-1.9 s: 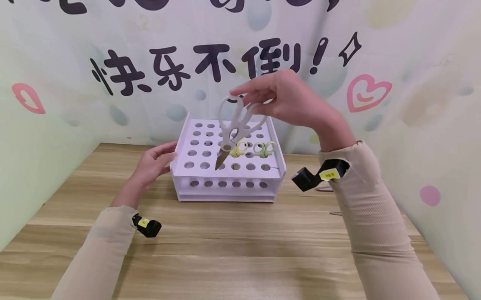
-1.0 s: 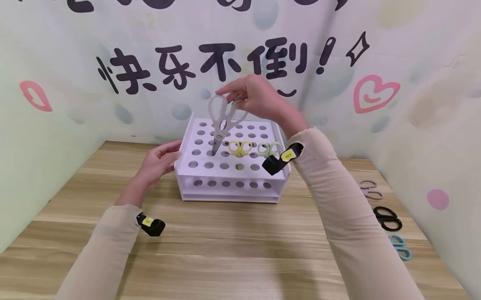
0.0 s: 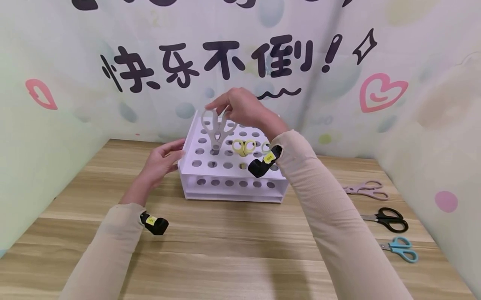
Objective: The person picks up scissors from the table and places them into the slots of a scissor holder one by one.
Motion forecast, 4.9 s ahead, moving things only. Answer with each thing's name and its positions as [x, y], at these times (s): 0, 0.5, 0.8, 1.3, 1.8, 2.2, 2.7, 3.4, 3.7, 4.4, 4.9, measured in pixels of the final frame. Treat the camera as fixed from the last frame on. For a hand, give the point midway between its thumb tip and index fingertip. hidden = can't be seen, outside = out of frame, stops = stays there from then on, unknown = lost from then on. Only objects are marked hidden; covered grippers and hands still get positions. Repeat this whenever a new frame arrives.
right hand: [217, 112] [213, 115] [211, 115] [209, 113] [211, 115] [215, 114] [236, 113] [277, 130] [295, 138] [333, 162] [365, 183]

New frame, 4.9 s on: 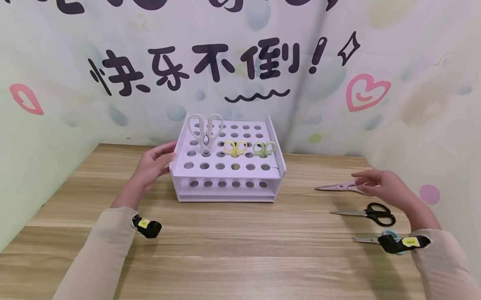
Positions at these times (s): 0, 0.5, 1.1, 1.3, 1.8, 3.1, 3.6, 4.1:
blue-handled scissors: [377, 240] [377, 240] [377, 240] [377, 240] [381, 240] [389, 244] [386, 243] [393, 245]
right hand: [353, 181] [371, 202] [385, 226] [389, 232] [390, 237] [392, 239] [390, 235] [392, 230]

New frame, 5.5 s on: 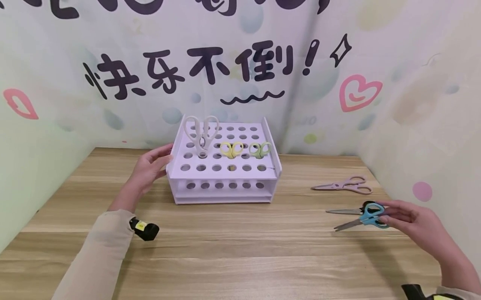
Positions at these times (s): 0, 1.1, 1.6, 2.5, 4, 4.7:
blue-handled scissors: [364, 219] [304, 189] [290, 169] [280, 149] [262, 162] [261, 163]
right hand: [376, 212] [312, 178] [296, 157] [285, 140] [259, 154] [258, 157]

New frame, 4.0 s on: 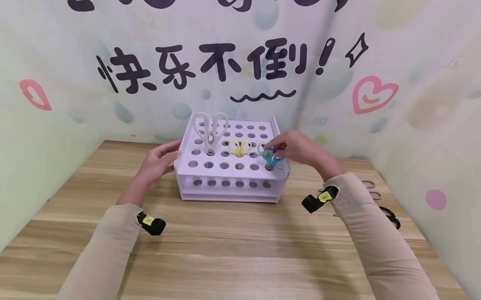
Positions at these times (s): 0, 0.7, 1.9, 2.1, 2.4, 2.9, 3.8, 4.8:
black-handled scissors: [389, 217] [389, 217] [389, 217] [389, 217] [389, 217] [389, 217] [389, 217] [372, 218]
right hand: [268, 153] [267, 157] [284, 152] [299, 153] [321, 161] [352, 179] [378, 207] [386, 215]

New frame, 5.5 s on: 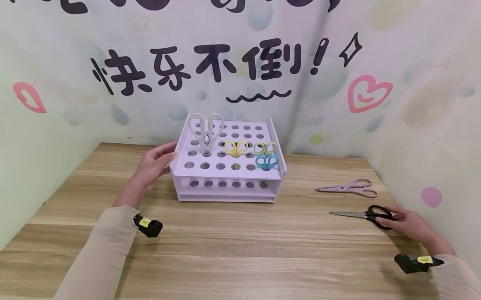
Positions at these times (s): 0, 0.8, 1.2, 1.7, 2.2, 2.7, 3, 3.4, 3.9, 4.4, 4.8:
black-handled scissors: [367, 215] [369, 216] [369, 215] [371, 213] [372, 207] [369, 199] [358, 195] [345, 192] [325, 189] [302, 182] [281, 173]
right hand: [381, 213] [382, 215] [384, 214] [390, 210] [393, 198] [388, 187] [379, 182] [363, 178] [341, 174] [317, 165] [295, 154]

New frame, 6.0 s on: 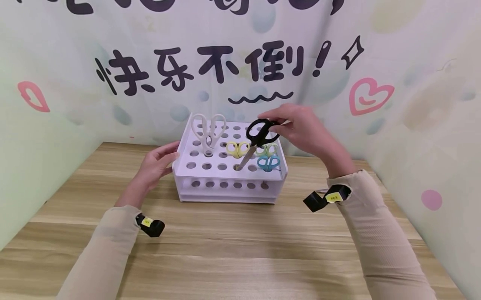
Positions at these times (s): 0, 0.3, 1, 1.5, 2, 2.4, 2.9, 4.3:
black-handled scissors: [255, 144] [250, 148] [242, 156] [239, 161] stops
right hand: [264, 124] [257, 129] [242, 141] [237, 147] [238, 145] [249, 142] [278, 140] [340, 168]

